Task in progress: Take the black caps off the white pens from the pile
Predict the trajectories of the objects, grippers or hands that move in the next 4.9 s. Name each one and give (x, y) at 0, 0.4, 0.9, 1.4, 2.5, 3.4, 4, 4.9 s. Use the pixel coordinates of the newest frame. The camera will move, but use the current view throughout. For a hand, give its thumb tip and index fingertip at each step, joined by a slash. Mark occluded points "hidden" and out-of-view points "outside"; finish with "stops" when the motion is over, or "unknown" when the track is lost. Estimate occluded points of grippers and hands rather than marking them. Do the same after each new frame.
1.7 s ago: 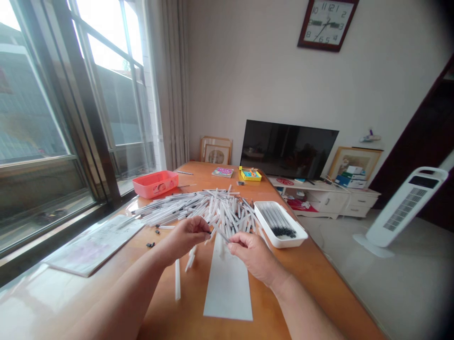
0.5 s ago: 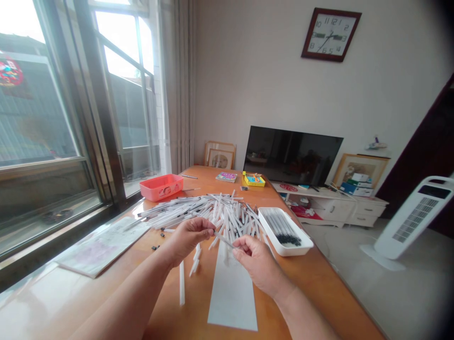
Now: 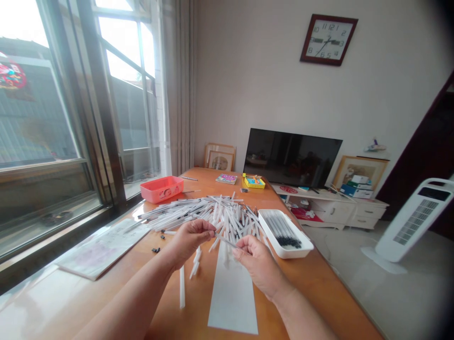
white pen: (231, 244) (229, 242) (230, 243) (230, 244) (230, 245) (232, 257) (231, 250) (240, 258)
left hand: (215, 234)/(215, 232) (214, 225)/(214, 231) (214, 225)/(217, 231) (213, 224)/(219, 228) (214, 228)/(219, 226) (217, 231)/(222, 230) (220, 232)/(223, 232) (189, 217)/(185, 222)
right hand: (235, 248)/(236, 250) (238, 242)/(235, 255) (238, 241)/(233, 256) (240, 240)/(233, 257) (231, 248)/(230, 256) (231, 251)/(229, 262) (229, 251)/(231, 259) (239, 242)/(238, 251)

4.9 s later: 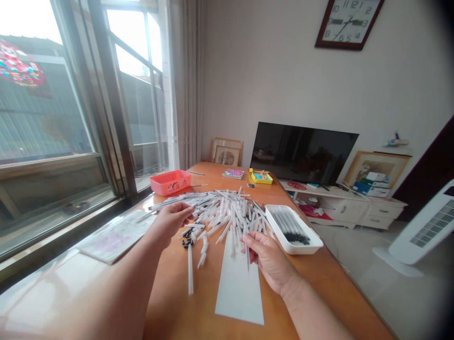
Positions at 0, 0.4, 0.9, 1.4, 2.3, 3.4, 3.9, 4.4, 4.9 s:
white pen: (248, 251) (250, 251) (249, 252) (250, 245) (251, 228) (254, 231) (254, 231) (256, 230) (247, 224)
left hand: (197, 210)/(194, 214) (189, 232)/(189, 232) (193, 237)/(194, 233) (211, 227)/(211, 223) (229, 229)/(228, 230) (233, 237)/(233, 239) (236, 237)/(235, 239) (237, 235)/(236, 238) (229, 227)/(230, 228)
right hand: (247, 235)/(245, 244) (249, 234)/(246, 243) (248, 235)/(245, 243) (252, 231)/(250, 239) (259, 227)/(258, 227) (257, 229)/(254, 229) (257, 228)/(254, 230) (259, 229)/(256, 229) (273, 220)/(270, 220)

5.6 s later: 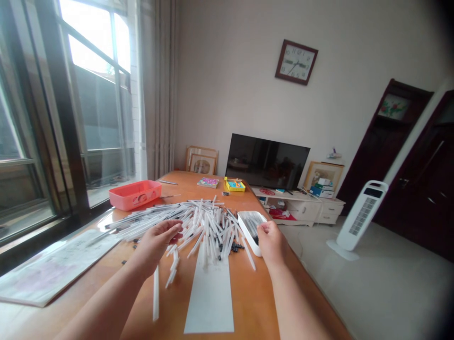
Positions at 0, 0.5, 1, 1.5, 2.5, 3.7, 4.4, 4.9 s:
left hand: (183, 224)/(183, 224) (178, 224)/(176, 225) (160, 234)/(162, 231) (157, 245)/(162, 241) (203, 242)/(200, 229) (172, 241)/(173, 243) (167, 229)/(164, 223) (167, 231)/(164, 224)
right hand: (261, 227)/(261, 228) (257, 235)/(256, 231) (244, 232)/(243, 230) (227, 243)/(225, 245) (204, 256)/(204, 263) (220, 246)/(221, 250) (235, 245)/(232, 247) (234, 249)/(232, 252)

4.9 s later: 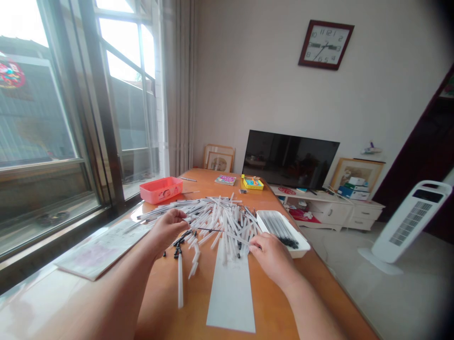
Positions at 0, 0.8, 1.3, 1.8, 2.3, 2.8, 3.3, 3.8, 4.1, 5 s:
white pen: hidden (240, 252) (230, 251) (234, 250) (235, 248) (234, 248) (230, 250) (227, 251) stops
thin black ink refill: (204, 230) (212, 241) (220, 243) hidden hidden hidden hidden hidden hidden hidden
left hand: (190, 224)/(187, 217) (195, 230)/(194, 223) (210, 234)/(212, 227) (214, 232)/(218, 218) (182, 232)/(184, 231) (180, 244)/(181, 243) (202, 233)/(201, 233) (207, 232)/(207, 233) stops
right hand: (254, 247)/(252, 250) (244, 255)/(241, 257) (236, 258)/(235, 260) (237, 257)/(236, 257) (239, 254)/(237, 255) (238, 254)/(235, 255) (237, 257)/(233, 259) stops

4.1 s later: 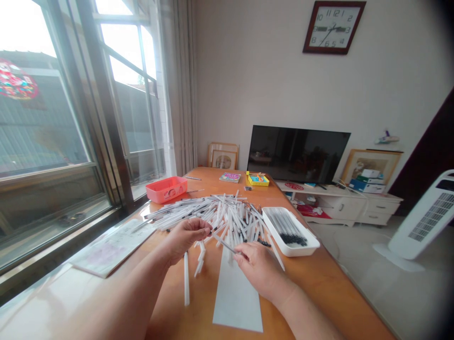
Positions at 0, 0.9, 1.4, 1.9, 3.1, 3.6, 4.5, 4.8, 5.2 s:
white pen: (231, 248) (231, 249) (232, 248) (229, 243) (230, 240) (231, 241) (230, 243) (231, 240) (232, 238)
left hand: (212, 231)/(211, 232) (212, 232)/(213, 233) (214, 232)/(213, 232) (210, 224)/(213, 223) stops
right hand: (240, 258)/(235, 258) (239, 258)/(235, 259) (239, 256)/(236, 257) (237, 247)/(235, 255) (237, 245)/(235, 253) (236, 243)/(233, 254) (238, 241)/(232, 255) (238, 241)/(235, 253) (240, 238)/(237, 253)

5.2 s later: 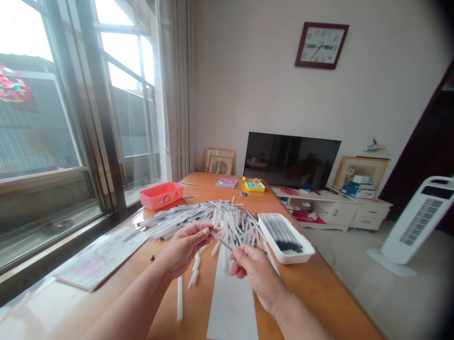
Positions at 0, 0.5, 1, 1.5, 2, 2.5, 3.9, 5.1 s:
white pen: (228, 246) (228, 246) (227, 246) (229, 247) (228, 246) (225, 254) (242, 260) (245, 245)
left hand: (209, 232)/(212, 229) (208, 231)/(212, 227) (207, 228)/(208, 233) (209, 230)/(213, 231) (208, 230)/(210, 229) (207, 229)/(209, 231) (187, 220)/(185, 222) (215, 242)/(215, 242)
right hand: (236, 246)/(233, 262) (237, 246)/(233, 261) (238, 245)/(233, 263) (240, 243)/(233, 264) (235, 250)/(234, 260) (235, 250)/(226, 268) (240, 247)/(240, 256) (249, 239)/(247, 243)

